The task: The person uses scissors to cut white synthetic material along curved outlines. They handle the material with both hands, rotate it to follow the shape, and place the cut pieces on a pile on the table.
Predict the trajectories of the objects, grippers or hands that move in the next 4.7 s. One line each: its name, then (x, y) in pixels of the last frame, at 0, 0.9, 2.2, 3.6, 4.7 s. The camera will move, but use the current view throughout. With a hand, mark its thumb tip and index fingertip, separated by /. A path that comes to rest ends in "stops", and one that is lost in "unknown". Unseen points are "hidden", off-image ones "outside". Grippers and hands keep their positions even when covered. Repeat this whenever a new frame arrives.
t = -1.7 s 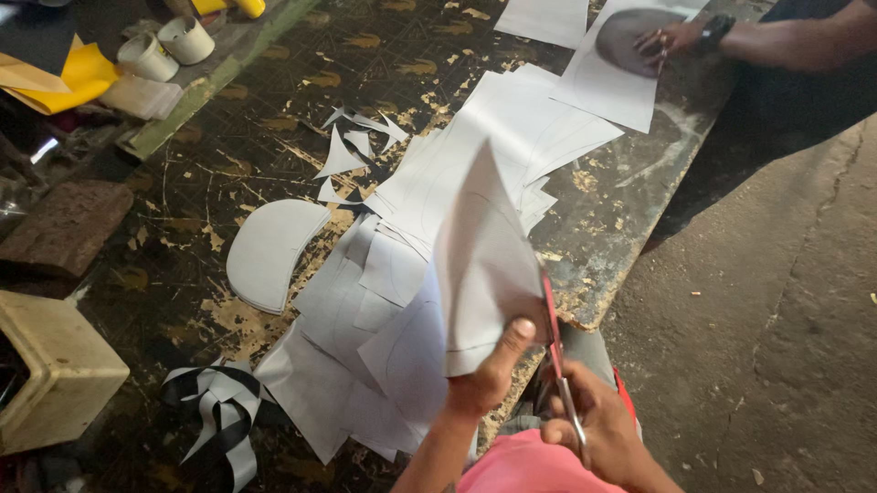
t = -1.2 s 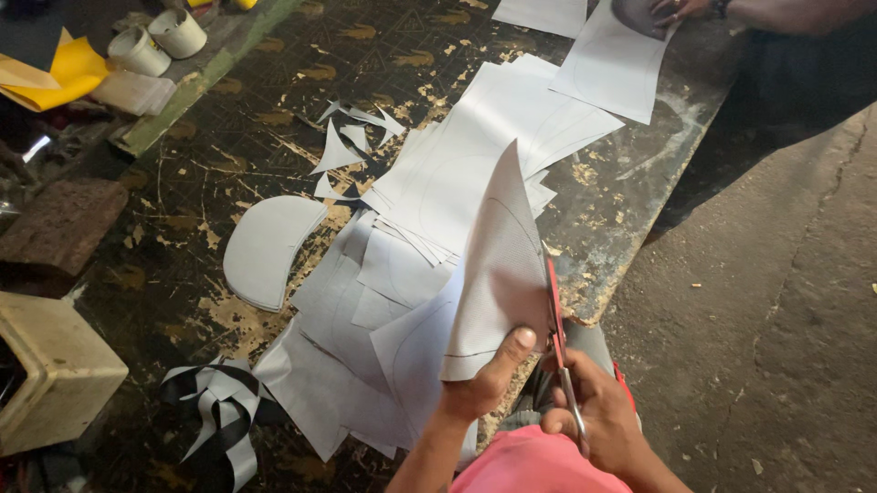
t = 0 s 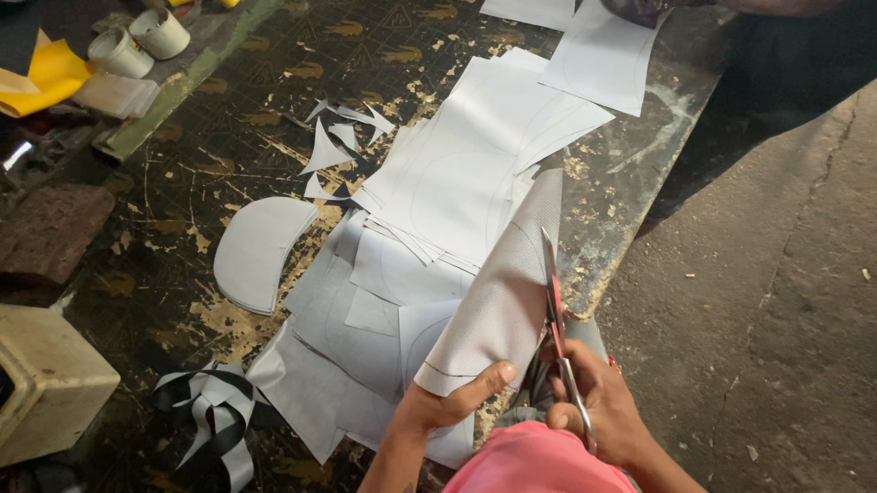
white synthetic sheet with drawn outlines: (500, 290) (480, 278) (488, 283) (476, 280) (454, 265)
left hand: (508, 369)/(505, 337) (451, 339)/(454, 312) (445, 337)/(440, 287) (438, 322)/(438, 275) (384, 312)/(400, 259)
right hand: (544, 419)/(544, 361) (543, 425)/(552, 372) (542, 423)/(552, 371) (565, 438)/(550, 368) (542, 433)/(553, 380)

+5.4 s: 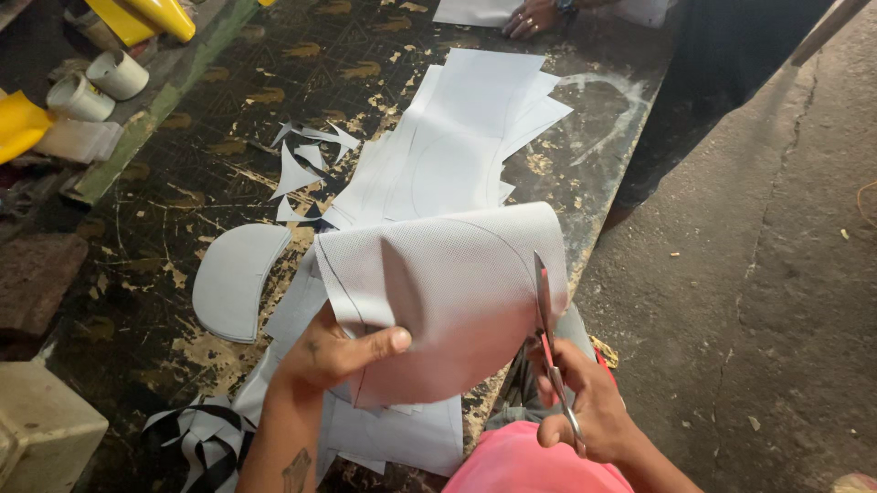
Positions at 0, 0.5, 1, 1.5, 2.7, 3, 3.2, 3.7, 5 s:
red-handled metal scissors: (550, 351) (541, 348) (543, 357) (541, 373) (533, 376) (532, 376) (538, 371) (535, 375) (533, 383)
white synthetic sheet with drawn outlines: (441, 296) (430, 295) (423, 302) (456, 301) (455, 281) (471, 299) (491, 307) (490, 309) (517, 333)
left hand: (399, 338)/(399, 287) (383, 336)/(388, 288) (351, 346)/(374, 270) (400, 314)/(409, 261) (385, 314)/(407, 253) (403, 325)/(416, 283) (418, 324)/(434, 287) (422, 332)/(454, 280) (465, 356)/(497, 316)
right hand: (550, 444)/(530, 359) (522, 436)/(528, 372) (538, 439)/(541, 386) (559, 469)/(530, 383) (534, 462)/(534, 399) (546, 471)/(533, 396) (557, 467)/(530, 384) (547, 462)/(532, 396) (558, 477)/(528, 402)

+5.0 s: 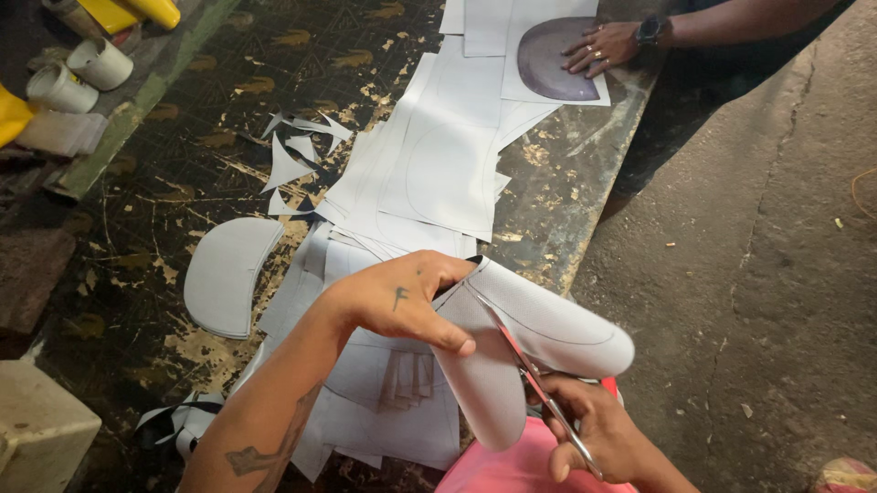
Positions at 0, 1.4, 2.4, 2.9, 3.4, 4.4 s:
red-handled metal scissors: (532, 375) (458, 368) (495, 347) (502, 370) (501, 376) (500, 363)
white synthetic sheet with drawn outlines: (518, 336) (385, 360) (365, 273) stops
curved white cut-out piece: hidden hidden (344, 255) (402, 307) (382, 310) (391, 306)
left hand: (463, 351)/(496, 310) (386, 380)/(423, 332) (329, 335)/(320, 318) (422, 347)/(421, 338) (427, 334)/(434, 316) (434, 334)/(438, 319)
right hand: (556, 470)/(526, 393) (482, 451)/(465, 400) (497, 422)/(500, 385) (505, 427)/(504, 402) (513, 454)/(503, 400) (504, 444)/(502, 404)

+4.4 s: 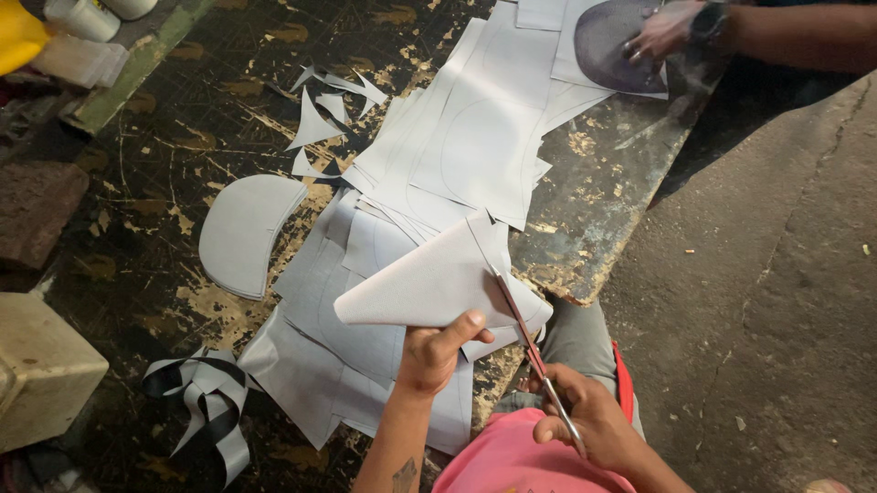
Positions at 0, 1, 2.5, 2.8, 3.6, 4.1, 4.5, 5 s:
red-handled metal scissors: (532, 351) (555, 346) (571, 336) (574, 342) (574, 334) (576, 334) (569, 332) (580, 331)
curved white cut-out piece: (432, 283) (458, 302) (498, 303) (501, 305) (508, 314) (508, 316) (489, 299) (505, 336)
left hand: (476, 317)/(478, 302) (458, 338)/(460, 314) (506, 388)/(497, 378) (508, 394)/(499, 381) (520, 397)/(509, 366) (540, 402)/(532, 380) (471, 371)/(483, 362) (512, 412)/(509, 383)
right hand: (533, 433)/(529, 391) (560, 434)/(547, 373) (559, 423)/(557, 360) (578, 425)/(554, 359) (567, 416)/(555, 363) (570, 414)/(553, 362) (550, 409)/(555, 370) (572, 416)/(559, 358)

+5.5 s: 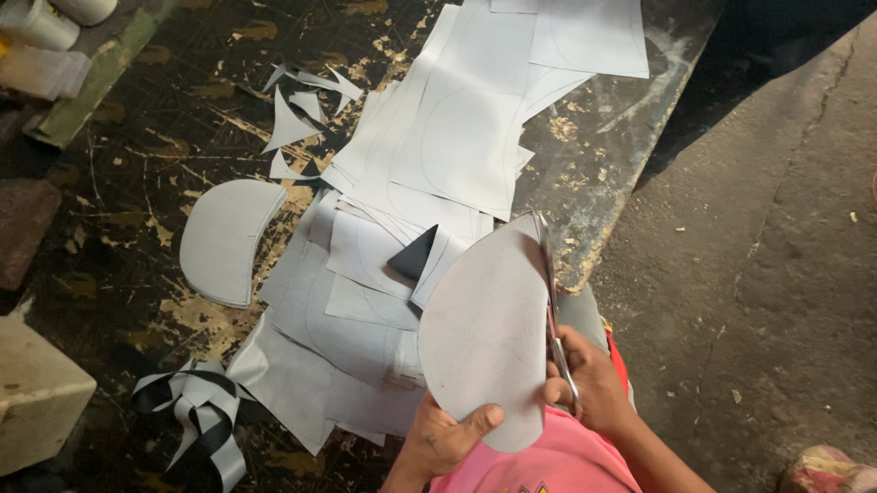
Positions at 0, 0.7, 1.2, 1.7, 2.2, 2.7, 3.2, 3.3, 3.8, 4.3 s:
red-handled metal scissors: (555, 318) (529, 311) (529, 316) (507, 325) (506, 326) (507, 328) (512, 326) (515, 322) (541, 297) (570, 280)
curved white cut-out piece: (485, 333) (459, 345) (461, 349) (451, 317) (456, 346) (458, 350) (453, 349) (447, 349) (476, 362) (471, 328)
left hand: (500, 408)/(500, 381) (475, 415)/(480, 394) (470, 421)/(474, 401) (442, 326)/(435, 297) (462, 286)/(459, 296) (464, 289)/(461, 301) (455, 293)/(451, 297) (450, 302)/(447, 303) (437, 382)/(445, 347) (437, 421)/(443, 371)
right hand: (549, 393)/(534, 345) (523, 383)/(520, 343) (522, 385)/(524, 346) (505, 403)/(506, 359) (508, 409)/(502, 357) (506, 407)/(503, 361) (500, 393)/(503, 351) (503, 387)/(504, 344) (504, 367)/(507, 340) (516, 349)/(521, 312)

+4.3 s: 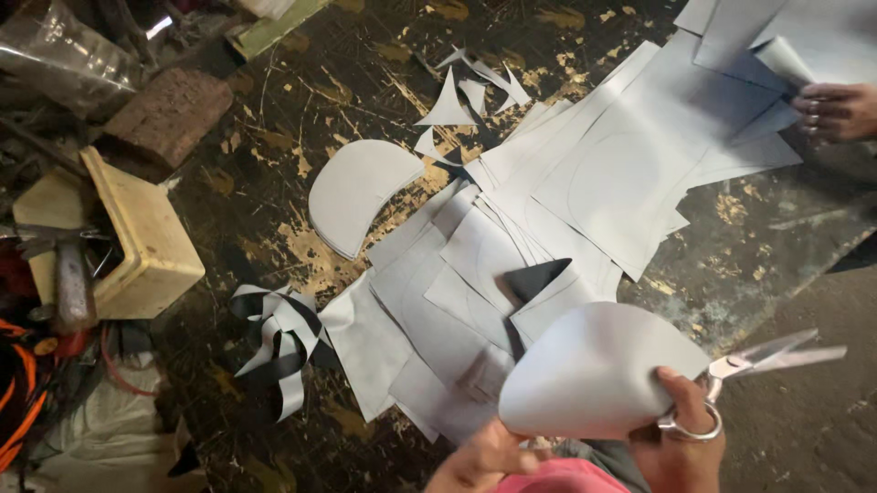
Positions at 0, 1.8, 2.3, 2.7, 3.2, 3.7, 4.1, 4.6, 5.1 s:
red-handled metal scissors: (733, 370) hidden hidden hidden (725, 405) (737, 408) (728, 401) (636, 398) (658, 398)
white synthetic sheet with drawn outlines: (551, 299) (551, 299) (551, 299) (551, 299) (551, 299) (557, 296) (468, 291) (522, 297) (510, 315)
curved white cut-out piece: (600, 370) (375, 166) (363, 175) (366, 174) (389, 169) stops
left hand: (539, 445)/(549, 396) (349, 203)/(349, 198) (343, 217)/(340, 212) (348, 216)/(341, 216) (542, 296)/(528, 257) (505, 275)/(516, 262) (495, 333)/(490, 320) (544, 336)/(545, 325) (554, 329)/(563, 324)

